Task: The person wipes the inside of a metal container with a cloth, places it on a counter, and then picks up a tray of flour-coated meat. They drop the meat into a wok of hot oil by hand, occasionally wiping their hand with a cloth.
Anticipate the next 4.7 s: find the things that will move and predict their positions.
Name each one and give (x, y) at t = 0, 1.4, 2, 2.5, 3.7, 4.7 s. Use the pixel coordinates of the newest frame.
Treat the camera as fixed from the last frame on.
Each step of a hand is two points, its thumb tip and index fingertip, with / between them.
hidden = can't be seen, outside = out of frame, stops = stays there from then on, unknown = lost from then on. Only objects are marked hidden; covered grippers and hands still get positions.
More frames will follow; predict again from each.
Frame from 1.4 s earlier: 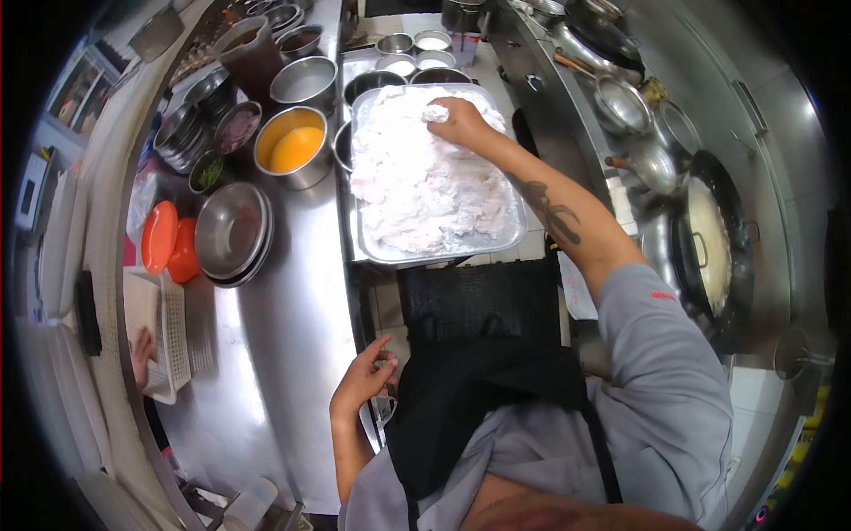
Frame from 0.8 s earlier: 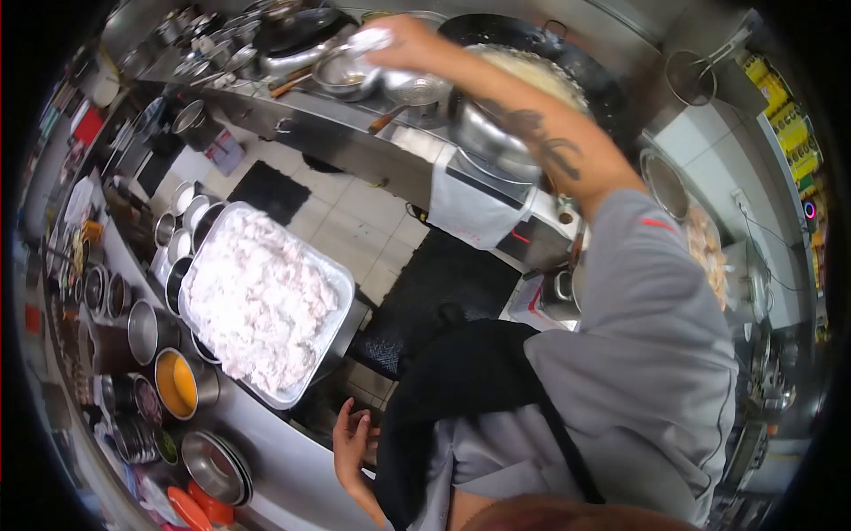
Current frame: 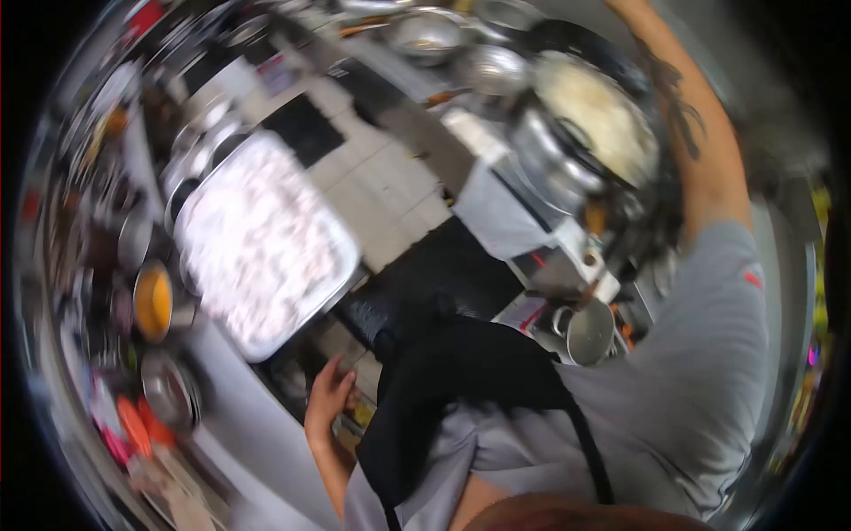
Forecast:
left hand: (353, 377)/(343, 357) (273, 344)/(277, 340) stops
right hand: outside (261, 211)/(245, 170) (245, 211)/(243, 171) (249, 215)/(244, 175) (254, 198)/(246, 171) (248, 181)/(238, 164)

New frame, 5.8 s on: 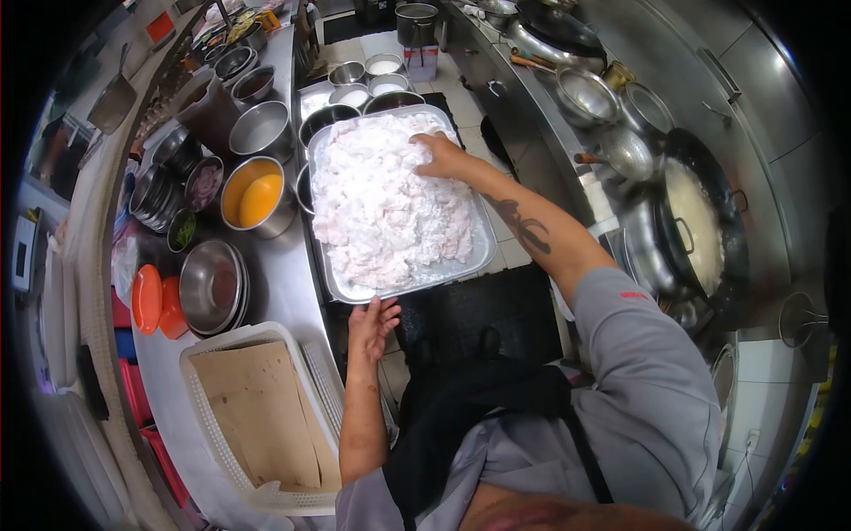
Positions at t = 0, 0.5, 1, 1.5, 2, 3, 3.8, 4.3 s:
handful of flour-coated meat: (420, 154) (430, 131) (419, 96) (693, 146) (685, 187) hidden hidden hidden
left hand: (376, 296)/(380, 295) (374, 304)/(378, 302) (377, 313)/(380, 307) (418, 314)/(419, 310) (433, 330)/(432, 327) (386, 291)/(393, 291) (390, 289)/(394, 289) (392, 296)/(395, 296)
right hand: (415, 173)/(413, 140) (424, 145)/(424, 124) (423, 117)/(415, 94) (699, 156)/(696, 136) (716, 156)/(728, 145) (421, 176)/(438, 145) (422, 192)/(429, 163) (425, 180)/(423, 160)

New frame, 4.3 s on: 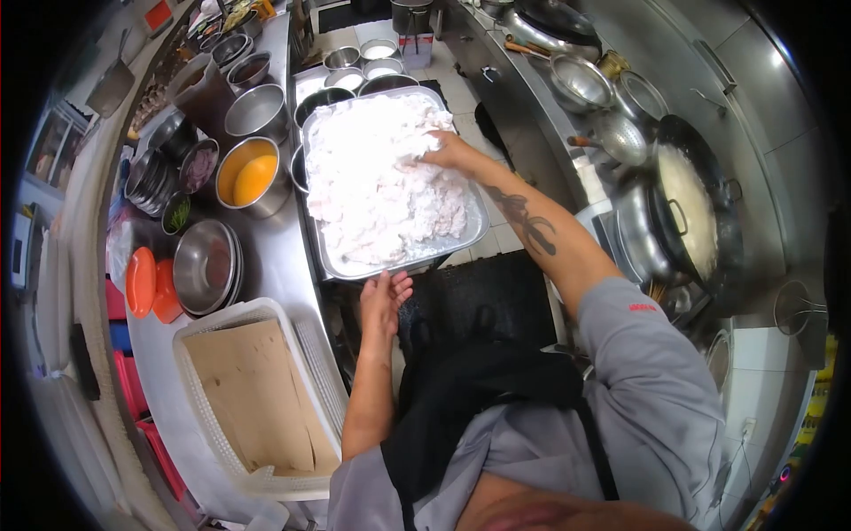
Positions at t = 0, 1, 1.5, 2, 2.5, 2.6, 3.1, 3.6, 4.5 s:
handful of flour-coated meat: (422, 146) (718, 187) (717, 259) hidden hidden hidden hidden hidden hidden
handful of flour-coated meat: hidden hidden hidden hidden hidden (438, 188) (443, 162) (432, 162) (435, 172)
left hand: (385, 271)/(389, 272) (421, 296)/(420, 297) (434, 309)/(432, 310) (389, 281)/(386, 277) (380, 266)/(383, 266) stops
right hand: (419, 157)/(417, 138) (723, 194)/(721, 187) (740, 251)/(745, 238) (674, 90)/(666, 68) (436, 218)/(430, 170) (438, 211)/(431, 166) (437, 177)/(432, 159) (426, 179)/(424, 160) (431, 187)/(437, 158)

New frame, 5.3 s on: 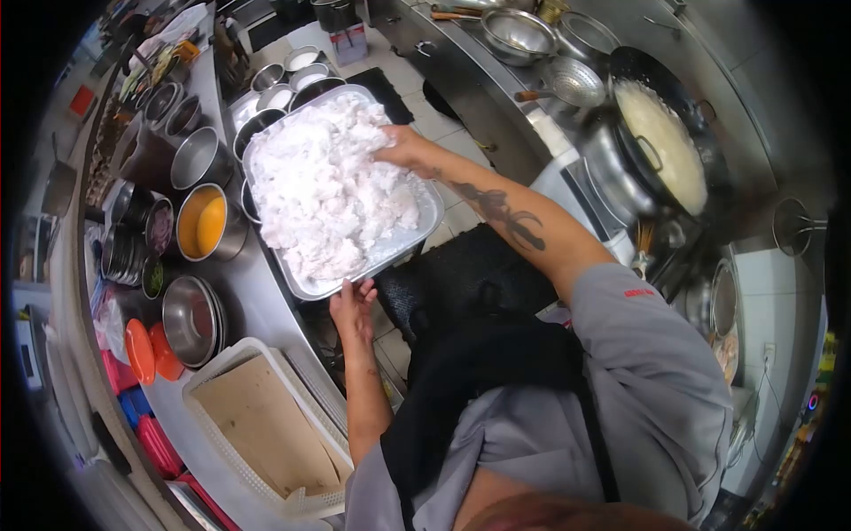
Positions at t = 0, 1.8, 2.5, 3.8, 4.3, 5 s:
handful of flour-coated meat: hidden hidden hidden (359, 175) (380, 170) (365, 173)

